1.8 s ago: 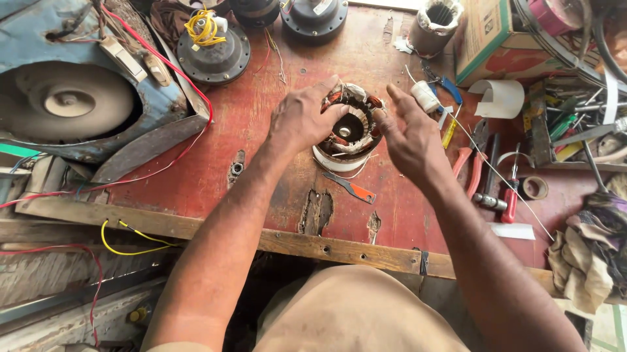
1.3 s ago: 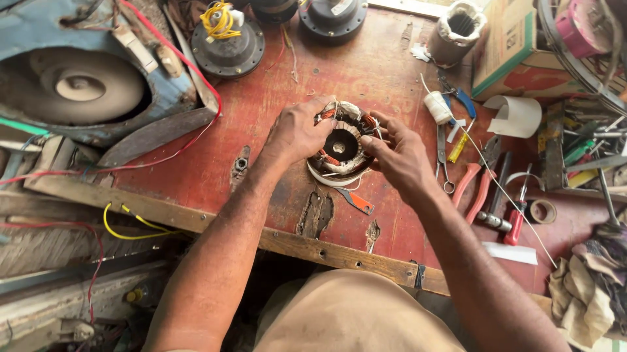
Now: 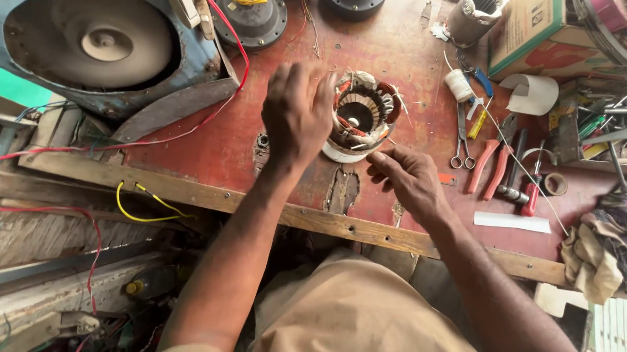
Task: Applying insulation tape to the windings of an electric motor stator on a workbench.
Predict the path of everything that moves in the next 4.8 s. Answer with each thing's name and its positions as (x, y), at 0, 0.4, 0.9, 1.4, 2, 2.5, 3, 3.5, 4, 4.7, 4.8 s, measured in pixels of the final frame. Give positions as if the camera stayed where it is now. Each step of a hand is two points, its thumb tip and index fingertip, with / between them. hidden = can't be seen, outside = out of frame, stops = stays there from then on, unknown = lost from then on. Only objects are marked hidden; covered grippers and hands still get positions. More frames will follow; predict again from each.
motor stator with copper windings: (362, 110) (362, 110) (362, 110) (362, 110) (362, 110) (362, 110) (362, 110) (362, 110) (362, 110) (364, 86) (367, 88)
piece of white string: (392, 142) (410, 114) (410, 114) (410, 114) (410, 114) (410, 114) hidden hidden hidden hidden hidden
left hand: (332, 75)/(319, 69) (354, 131)/(345, 137) (350, 139)/(352, 139) (352, 139)/(359, 132) (356, 142)/(354, 139) (358, 143)/(354, 142) (354, 145)/(356, 148) (357, 146)/(358, 146) (351, 141)/(358, 142) (348, 137)/(353, 136) (349, 136)/(355, 135)
right hand: (375, 156)/(373, 163) (354, 152)/(351, 155) (380, 142)/(373, 144) (377, 142)/(384, 142) (353, 151)/(361, 116) (361, 148)/(362, 120) (367, 144)/(366, 131) (366, 147)/(370, 137) (372, 144)/(376, 135) (375, 136)/(379, 129) (373, 139)/(377, 132)

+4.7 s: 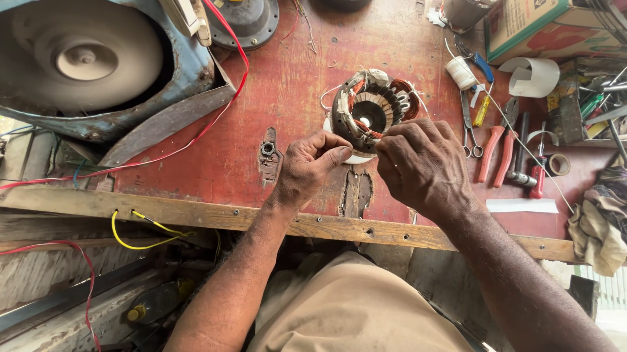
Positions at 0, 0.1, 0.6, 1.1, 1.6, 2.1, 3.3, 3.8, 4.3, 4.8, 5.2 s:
motor stator with copper windings: (373, 110) (376, 112) (369, 110) (375, 101) (380, 96) (373, 100) (378, 104) (381, 105) (383, 108) (399, 110) (401, 129)
left hand: (345, 151)/(350, 149) (347, 151)/(352, 148) (374, 162)/(374, 136) (364, 159)/(365, 161) (362, 153)/(367, 158) (353, 152)/(356, 157) (358, 149)/(354, 143) (362, 152)/(358, 147) (367, 144)/(367, 134) (381, 136)/(386, 123) (380, 161)/(389, 117)
right hand: (379, 152)/(384, 145) (377, 155)/(382, 148) (383, 154)/(389, 145) (370, 170)/(379, 145) (370, 168)/(375, 153) (389, 155)/(397, 149) (397, 158)/(400, 153) (397, 158)/(400, 152) (395, 156)/(400, 154) (391, 153)/(397, 153) (390, 179)/(395, 142)

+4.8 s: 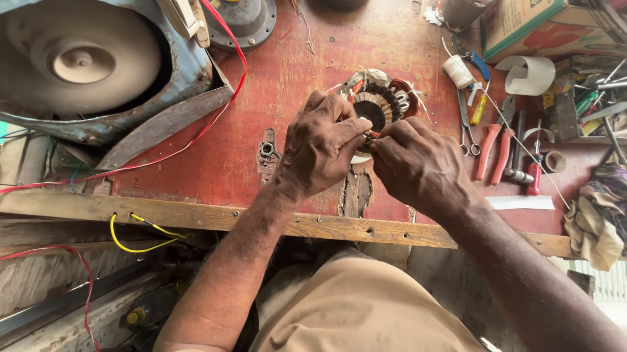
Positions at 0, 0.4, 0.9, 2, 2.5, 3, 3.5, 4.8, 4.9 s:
motor stator with copper windings: (375, 110) (371, 121) (379, 143) (390, 166) (386, 169) (390, 170) (385, 175) (368, 164) (368, 165)
left hand: (363, 137)/(367, 123) (364, 160)/(370, 118) (368, 169)/(365, 142) (372, 182)/(396, 142) (371, 183)/(392, 145) (372, 183)/(392, 143) (374, 191)/(386, 154) (381, 123)/(400, 108) (380, 124)/(396, 113)
right hand: (374, 153)/(380, 152) (374, 178)/(377, 141) (398, 163)/(403, 142) (417, 148)/(405, 145) (407, 158)/(398, 150) (413, 167)/(410, 154) (416, 188)/(404, 168) (395, 137)/(397, 123) (395, 138)/(395, 128)

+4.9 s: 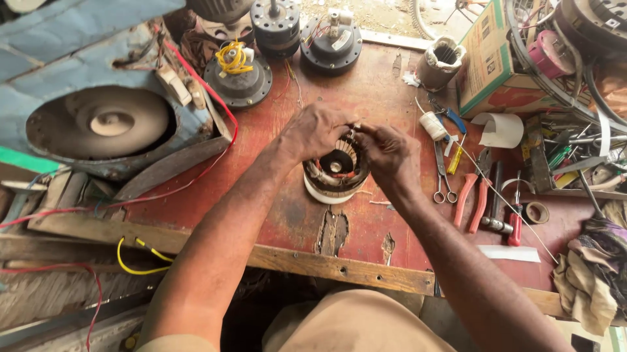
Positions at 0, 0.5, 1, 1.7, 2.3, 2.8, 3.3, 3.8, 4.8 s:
motor stator with copper windings: (337, 160) (338, 160) (343, 161) (347, 154) (352, 153) (348, 159) (344, 161) (345, 161) (326, 151)
left hand: (345, 125)/(360, 117) (352, 128)/(365, 114) (349, 132)/(360, 124) (350, 109)/(359, 108) (313, 108)/(345, 116) (349, 126)/(355, 124) (344, 130)/(350, 128) (325, 116)/(336, 127) (315, 120)/(334, 109)
right hand: (358, 137)/(360, 129) (361, 133)/(363, 127) (366, 134)/(369, 123) (373, 136)/(373, 123) (423, 124)/(394, 109) (361, 126)/(355, 119) (353, 129)/(347, 124) (369, 121)/(359, 120) (335, 146)/(338, 105)

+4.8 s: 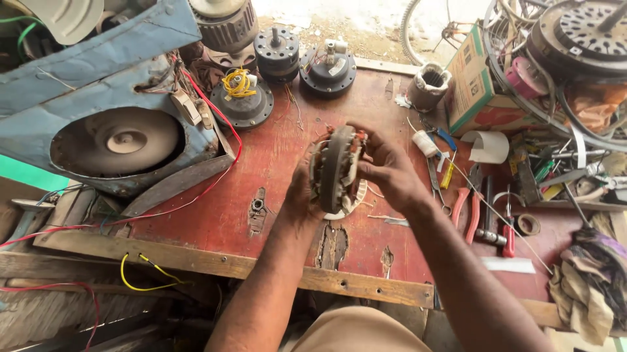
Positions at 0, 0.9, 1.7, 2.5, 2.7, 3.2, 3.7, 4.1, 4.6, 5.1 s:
motor stator with copper windings: (338, 169) (339, 173) (343, 180) (343, 176) (344, 176) (347, 174) (348, 182) (345, 186) (342, 185) (290, 201)
left hand: (329, 138)/(347, 128) (330, 149)/(336, 135) (338, 149)/(337, 148) (337, 144)/(338, 138) (339, 147)/(336, 133) (338, 148)/(338, 145) (340, 151)/(345, 147) (340, 152)/(343, 148) (336, 153)/(337, 149) (285, 180)/(257, 165)
right hand: (349, 164)/(350, 124) (346, 159)/(348, 145) (352, 148)/(350, 148) (359, 148)/(364, 142) (358, 156)/(370, 149) (366, 153)/(365, 145) (362, 154)/(355, 148) (354, 153)/(352, 154) (352, 158)/(349, 157) (311, 184)/(297, 168)

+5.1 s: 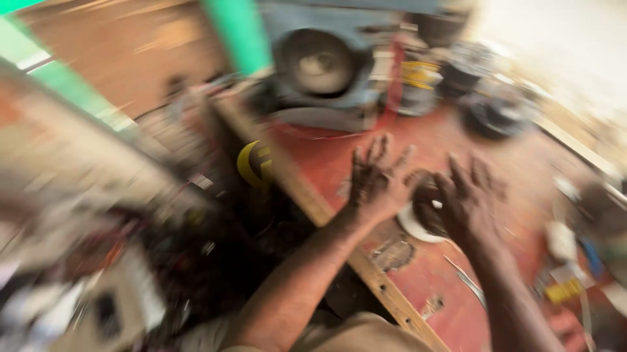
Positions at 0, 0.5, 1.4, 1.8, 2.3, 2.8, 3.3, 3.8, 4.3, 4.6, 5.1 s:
left hand: (425, 175)/(409, 146) (271, 224)/(229, 186) outside outside outside outside outside outside outside outside outside
right hand: (438, 194)/(436, 173) (262, 211)/(267, 165) outside outside outside outside outside outside outside outside outside

